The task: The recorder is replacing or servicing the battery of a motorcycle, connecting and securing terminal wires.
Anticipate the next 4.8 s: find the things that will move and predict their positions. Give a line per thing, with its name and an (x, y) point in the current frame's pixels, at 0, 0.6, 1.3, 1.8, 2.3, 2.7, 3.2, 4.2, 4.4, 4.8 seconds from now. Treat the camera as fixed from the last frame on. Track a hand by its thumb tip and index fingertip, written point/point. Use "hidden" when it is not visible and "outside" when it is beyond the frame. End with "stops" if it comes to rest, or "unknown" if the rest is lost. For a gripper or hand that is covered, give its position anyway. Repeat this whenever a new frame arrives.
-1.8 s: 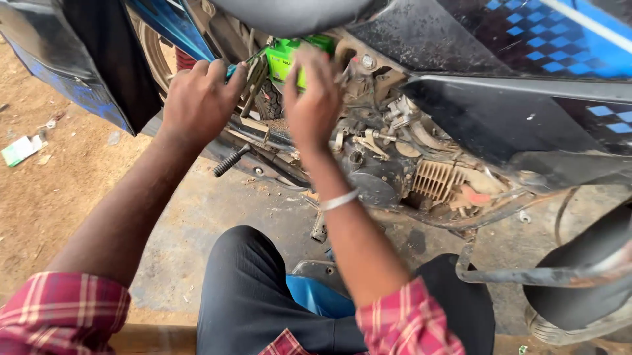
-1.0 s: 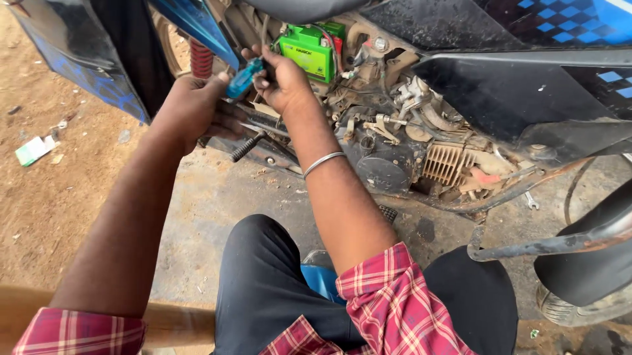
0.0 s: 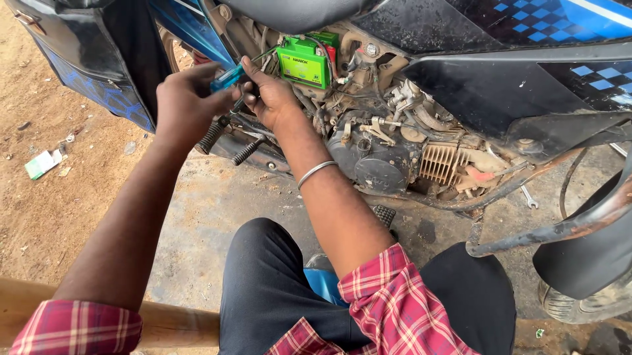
blue-handled screwdriver: (240, 71) (238, 75) (242, 78) (242, 77) (238, 77) (244, 78) (246, 82) (245, 71) (240, 64) (242, 70)
left hand: (232, 87)/(221, 63) (223, 84)/(222, 92) (219, 89)/(222, 92) (230, 91)/(227, 83) (226, 84)/(227, 87) (230, 74)/(241, 91) (244, 74)/(249, 84) (247, 71)/(246, 79) (236, 78)/(240, 57) (251, 74)/(247, 76)
right hand: (246, 59)/(246, 73) (242, 61)/(243, 74) (246, 68)/(243, 75) (251, 70)/(249, 73) (246, 64)/(246, 68) (278, 84)/(275, 83) (357, 153)/(357, 147) (365, 151)/(366, 147) stops

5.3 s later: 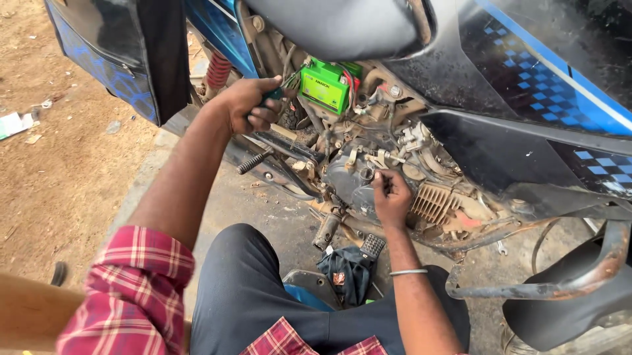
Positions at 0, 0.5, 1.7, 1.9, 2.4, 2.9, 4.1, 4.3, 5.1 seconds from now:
blue-handled screwdriver: (276, 94) hidden (248, 66) (293, 136) (304, 214) (311, 263) (319, 249) stops
metal battery holder bracket: (287, 99) (287, 99) hidden hidden hidden hidden hidden hidden (331, 107)
left hand: (277, 73)/(281, 90) (265, 82)/(251, 82) (261, 98)/(255, 96) (305, 153)/(295, 152) (342, 289)/(342, 286) (321, 268)/(315, 263) (345, 278)/(341, 275) (368, 269)/(375, 259) (333, 111)/(320, 99)
right hand: (377, 175)/(377, 172) (374, 177)/(375, 175) (386, 172)/(383, 177) (423, 187)/(418, 187) (417, 276)/(422, 259) (429, 272)/(446, 256) (423, 264)/(438, 247) (414, 261)/(428, 244) (407, 246)/(416, 232)

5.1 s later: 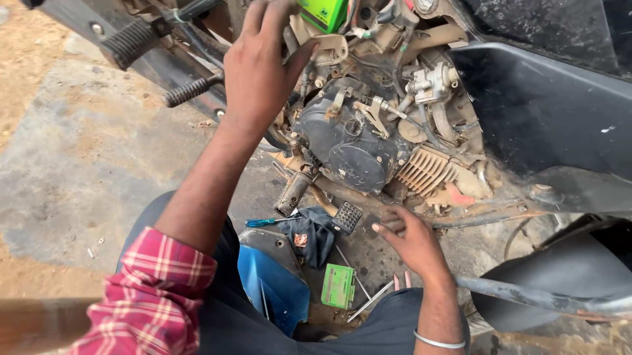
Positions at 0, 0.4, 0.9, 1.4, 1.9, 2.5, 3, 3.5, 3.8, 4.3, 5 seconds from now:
metal battery holder bracket: (311, 39) (311, 32) (335, 29) outside (326, 15) (321, 16) (342, 8) (340, 14) (338, 14) (346, 9) (370, 12)
left hand: (312, 46)/(296, 22) (310, 59)/(302, 23) (318, 59)/(312, 29) (333, 55)/(329, 21) (351, 53)/(340, 20) (346, 45)/(333, 22) (352, 49)/(331, 30) (348, 48)/(327, 33) (346, 46)/(322, 33) (349, 44)/(319, 29) (351, 51)/(349, 52)
right hand: (375, 229)/(385, 212) (369, 107)/(374, 80) (359, 71)/(366, 66) (365, 89)/(376, 69) (332, 134)/(349, 86) (391, 168)/(393, 156) (388, 152)/(384, 138) (389, 144)/(386, 139) (382, 50)/(386, 42) (383, 31)/(386, 30) (389, 24)/(397, 23)

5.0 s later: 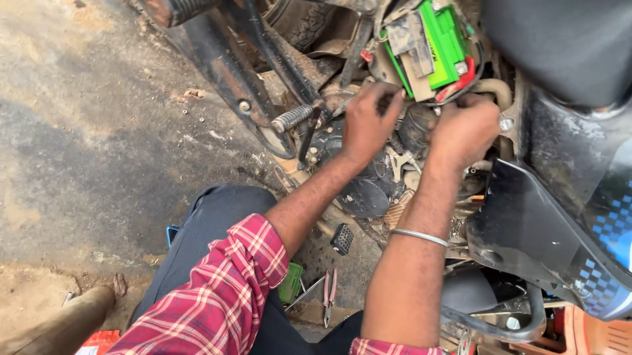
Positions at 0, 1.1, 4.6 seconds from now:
left hand: (400, 96)/(394, 93) (411, 109)/(417, 107) (382, 94)/(370, 88)
right hand: (451, 99)/(455, 100) (436, 104)/(441, 103) unknown

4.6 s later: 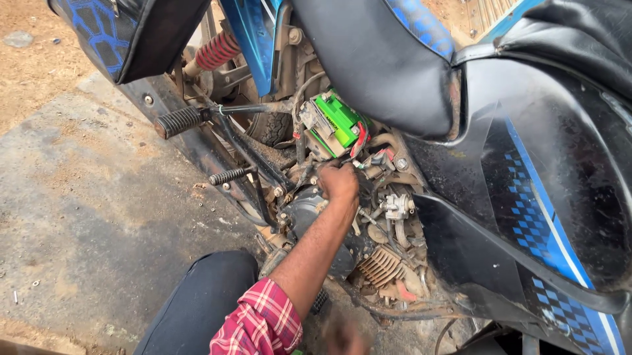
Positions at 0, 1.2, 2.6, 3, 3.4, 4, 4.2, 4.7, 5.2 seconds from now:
steel T-handle socket wrench: outside outside outside (324, 349) outside outside outside (320, 265) (335, 236)
left hand: (350, 165)/(343, 163) (372, 169)/(373, 168) (313, 230)/(312, 223) (316, 219)/(317, 214) (317, 215)/(317, 210) (333, 231)/(334, 226) (313, 288)/(313, 278) (268, 327)/(291, 336) (294, 277)/(295, 263)

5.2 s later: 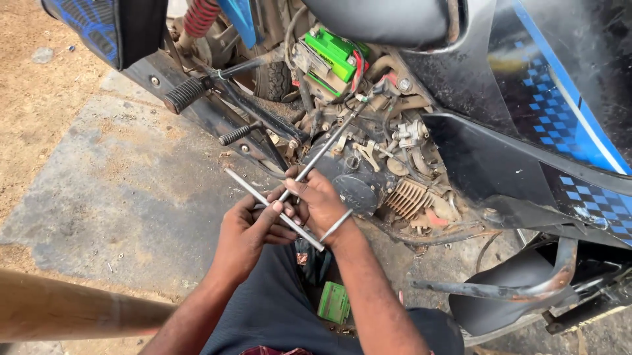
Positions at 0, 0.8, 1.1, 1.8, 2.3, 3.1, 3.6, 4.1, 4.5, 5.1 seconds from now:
steel T-handle socket wrench: (311, 166) (307, 142) (304, 131) (300, 133) (298, 135) (302, 133) (311, 126) (305, 132) (313, 128) (308, 120)
left hand: (275, 205)/(280, 196) (281, 176)/(276, 155) (270, 172)/(285, 151) (256, 166)/(239, 155) (259, 164)/(253, 137) (260, 154)/(252, 147) (281, 162)/(277, 155) (280, 143)/(304, 153) (296, 152)/(296, 145) (278, 143)/(276, 139)
right hand: (291, 178)/(289, 174) (297, 145)/(292, 146) (297, 130)/(288, 132) (304, 128)/(294, 127) (308, 122)/(299, 120) (321, 116)/(311, 113) (331, 109)/(322, 109) (332, 107)/(320, 109) (339, 111)/(328, 111) (331, 98)/(318, 103)

